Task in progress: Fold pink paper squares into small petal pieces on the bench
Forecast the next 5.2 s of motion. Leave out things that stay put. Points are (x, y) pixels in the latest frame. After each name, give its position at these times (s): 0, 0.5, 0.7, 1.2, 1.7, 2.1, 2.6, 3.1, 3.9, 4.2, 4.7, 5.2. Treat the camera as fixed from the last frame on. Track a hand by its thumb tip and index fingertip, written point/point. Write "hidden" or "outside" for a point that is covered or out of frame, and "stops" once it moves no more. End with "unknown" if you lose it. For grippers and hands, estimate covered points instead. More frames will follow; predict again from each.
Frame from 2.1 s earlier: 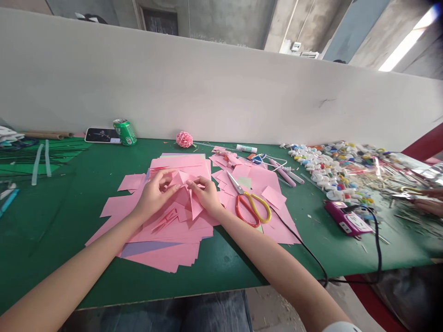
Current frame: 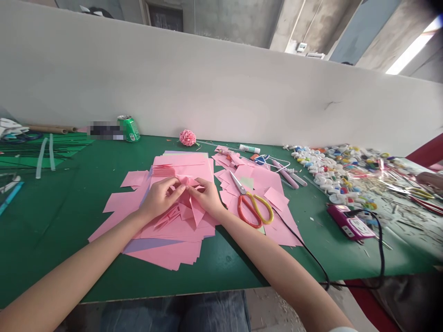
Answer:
pink folded paper piece: (185, 182) (182, 182) (182, 181) (183, 180) (182, 181) (182, 181) (180, 180) (180, 180) (178, 181) (177, 182) stops
left hand: (185, 187)/(185, 189) (182, 180)/(180, 190) (183, 180)/(181, 189) (186, 182)/(184, 191) (185, 182)/(186, 187) (184, 181)/(184, 188) (184, 182)/(181, 189) (185, 182)/(185, 186) (184, 182)/(181, 188) (184, 183)/(178, 190) (182, 180)/(172, 189) (181, 179)/(173, 187)
right hand: (185, 186)/(187, 190) (186, 184)/(188, 186) (189, 181)/(190, 186) (190, 180)/(190, 180) (188, 184)/(188, 178) (188, 184)/(187, 179) (185, 185)/(186, 184) (187, 183)/(188, 190) (186, 184)/(186, 195) stops

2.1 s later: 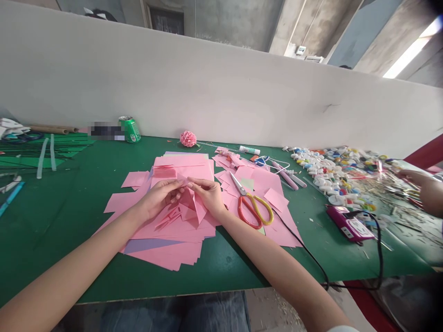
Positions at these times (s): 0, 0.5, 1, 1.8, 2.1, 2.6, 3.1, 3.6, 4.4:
pink folded paper piece: (183, 182) (181, 181) (181, 181) (179, 182) (178, 183) (177, 184) (176, 185) (173, 185) (163, 191)
left hand: (184, 181)/(185, 188) (185, 183)/(182, 189) (185, 182)/(186, 186) (184, 183)/(182, 189) (185, 184)/(179, 191) (182, 181)/(173, 189) (182, 179)/(174, 188) (178, 178)/(171, 188) (170, 177)/(161, 186)
right hand: (189, 185)/(188, 179) (185, 186)/(187, 184) (188, 184)/(189, 190) (187, 185)/(187, 196) stops

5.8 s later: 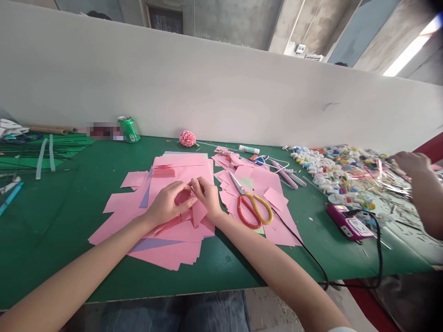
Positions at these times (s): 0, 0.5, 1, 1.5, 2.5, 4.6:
pink folded paper triangle: (198, 210) (197, 196) (186, 192) (185, 189) (184, 186) (190, 180)
left hand: (195, 199)/(192, 195) (193, 199)/(196, 179) (184, 183)/(183, 182) (182, 180)/(179, 187) (184, 184)/(181, 189) (186, 184)/(182, 185)
right hand: (194, 180)/(190, 189) (208, 173)/(198, 180) (198, 176)/(196, 187) (205, 177)/(200, 171) (193, 180)/(192, 188) (191, 180)/(192, 190)

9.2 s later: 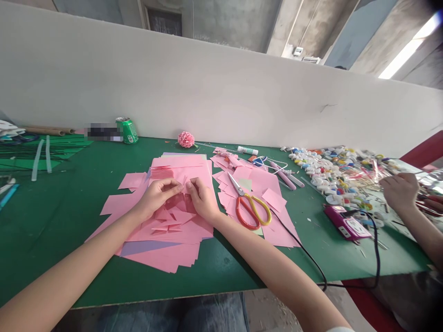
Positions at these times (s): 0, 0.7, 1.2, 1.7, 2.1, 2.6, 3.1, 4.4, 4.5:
left hand: (185, 188)/(183, 191) (182, 186)/(183, 184) (182, 187)/(182, 184) (183, 189)/(183, 185) (184, 188)/(182, 185) (181, 183)/(179, 191) (184, 186)/(182, 193) (184, 188)/(182, 183) (183, 187)/(181, 182)

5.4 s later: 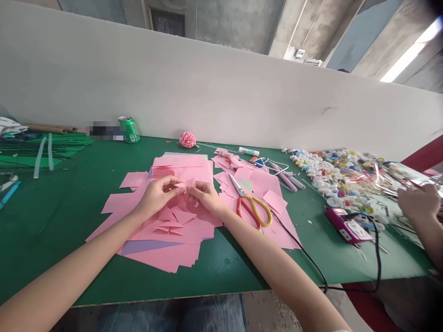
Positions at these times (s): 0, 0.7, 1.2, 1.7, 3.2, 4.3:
left hand: (187, 188)/(184, 185) (188, 190)/(187, 186) (189, 192)/(189, 188) (189, 193)/(188, 188) (187, 188)/(180, 196) (186, 187)/(176, 196)
right hand: (186, 186)/(191, 197) (188, 185)/(191, 195) (190, 187)/(192, 195) (188, 185)/(190, 195) (188, 185)/(191, 195) (197, 178)/(196, 194)

